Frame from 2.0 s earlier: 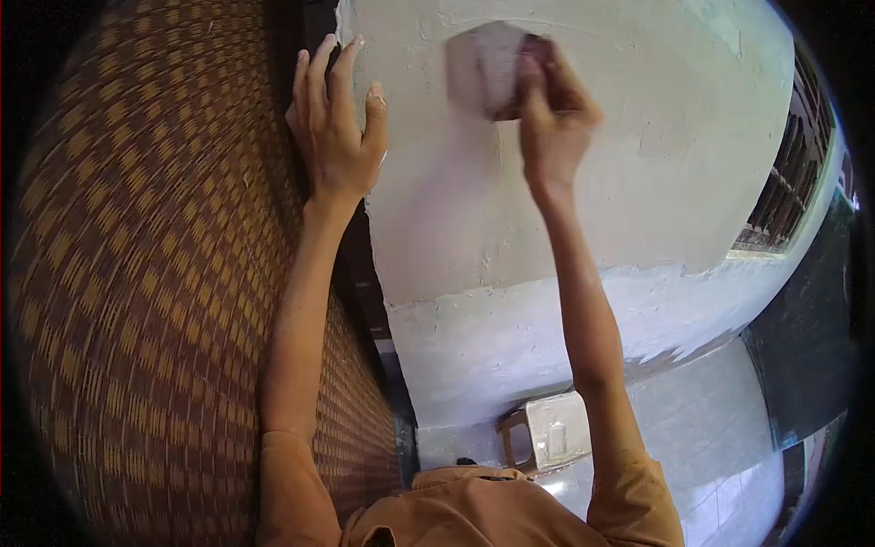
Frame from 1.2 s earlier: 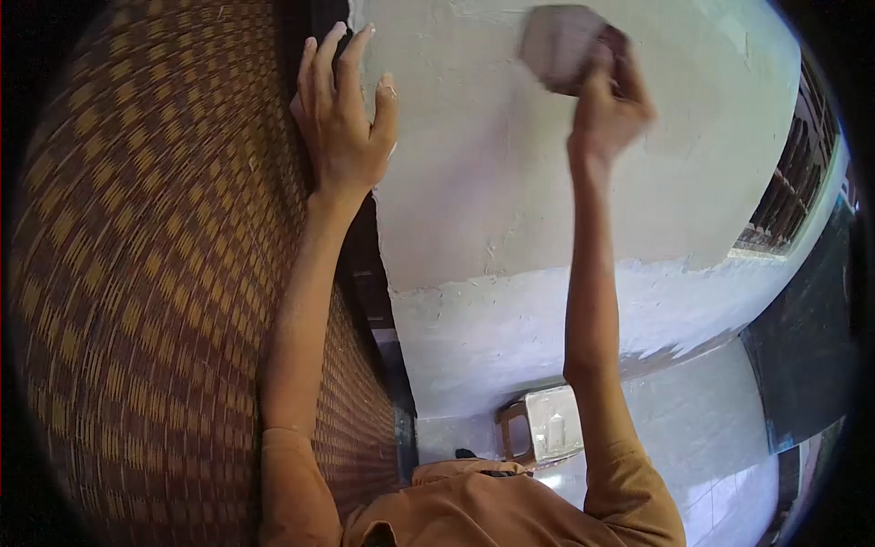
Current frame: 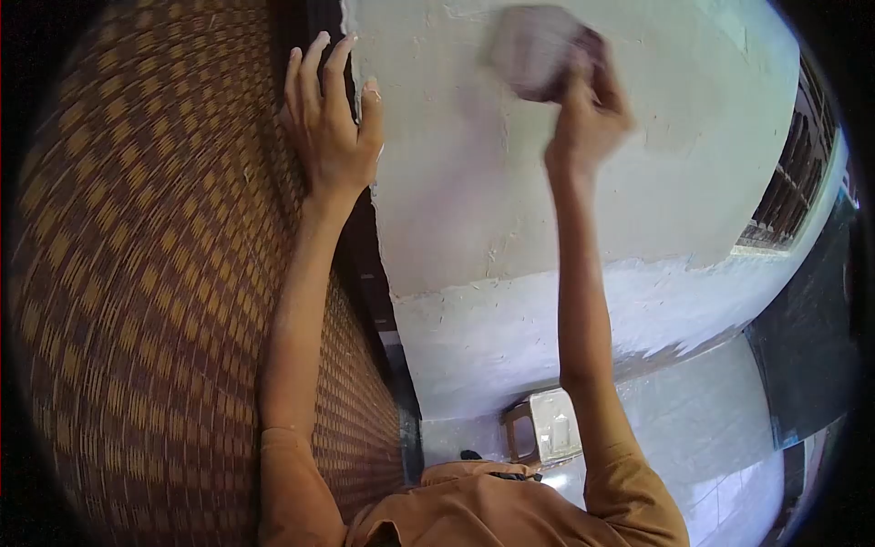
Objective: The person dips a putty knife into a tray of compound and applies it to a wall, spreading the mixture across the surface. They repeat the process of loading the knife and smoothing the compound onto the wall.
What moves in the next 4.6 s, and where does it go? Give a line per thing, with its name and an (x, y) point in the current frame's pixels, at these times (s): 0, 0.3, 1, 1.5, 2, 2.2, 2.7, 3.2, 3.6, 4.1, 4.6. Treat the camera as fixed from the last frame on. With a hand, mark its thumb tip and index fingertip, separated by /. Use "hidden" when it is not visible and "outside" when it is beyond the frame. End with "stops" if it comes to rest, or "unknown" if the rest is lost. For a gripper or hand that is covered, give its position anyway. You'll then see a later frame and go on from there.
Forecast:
reddish plaster-coated putty knife: (544, 53) (590, 50) (493, 43) (564, 75) (596, 95) (473, 87) (469, 59) (596, 261) (597, 391) (575, 442) (561, 447)
right hand: (569, 52)/(583, 33) (624, 51)/(629, 35) (528, 38)/(545, 21) (595, 79)/(602, 67) (627, 105)/(636, 91) (512, 84)/(531, 62) (499, 54)/(504, 38) (628, 260)/(635, 242) (611, 386)/(609, 377) (580, 438)/(577, 434) (566, 441)/(563, 438)

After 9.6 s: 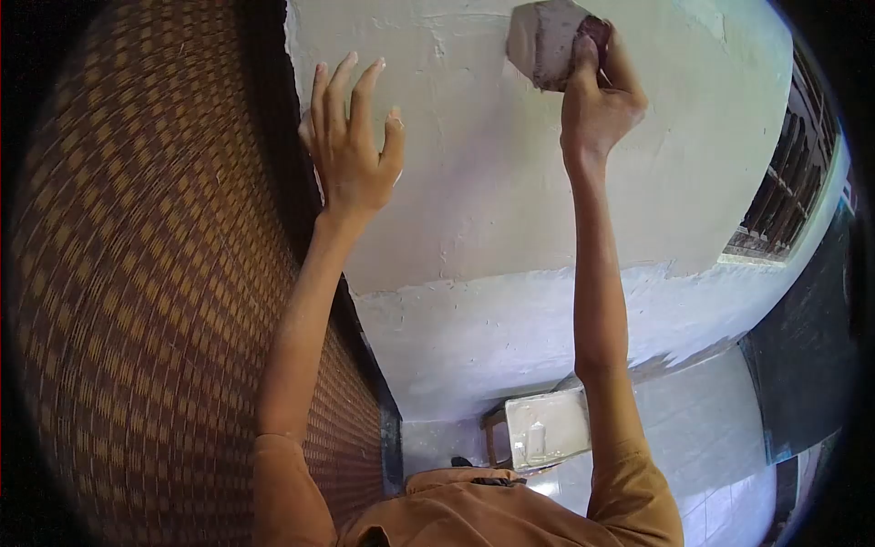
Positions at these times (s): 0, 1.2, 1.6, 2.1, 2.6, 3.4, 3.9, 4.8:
reddish plaster-coated putty knife: (555, 45) (520, 76) (546, 70) (465, 66) (543, 45) (574, 57) (611, 57) (530, 62)
right hand: (574, 37)/(584, 19) (554, 73)/(563, 56) (570, 66)/(584, 47) (496, 56)/(511, 35) (574, 44)/(590, 31) (599, 52)/(611, 42) (639, 63)/(652, 53) (565, 63)/(579, 46)

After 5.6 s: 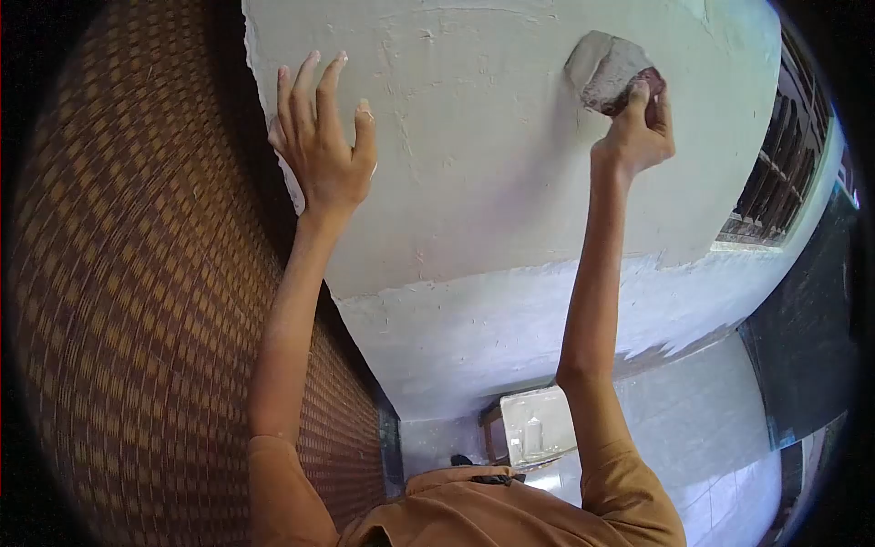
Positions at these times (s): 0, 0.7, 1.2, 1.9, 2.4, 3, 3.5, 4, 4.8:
reddish plaster-coated putty knife: (612, 75) (484, 20) (465, 15) (584, 29) (594, 49) (615, 58) (588, 64) (607, 140) (556, 432)
left hand: (364, 108)/(346, 59) (377, 90)/(355, 43) unknown
right hand: (633, 73)/(638, 59) (538, 5)/outside outside (615, 31)/(622, 22) (623, 56)/(630, 43) (648, 70)/(650, 53) (614, 70)/(618, 54) (636, 144)/(646, 128) (564, 427)/(562, 420)

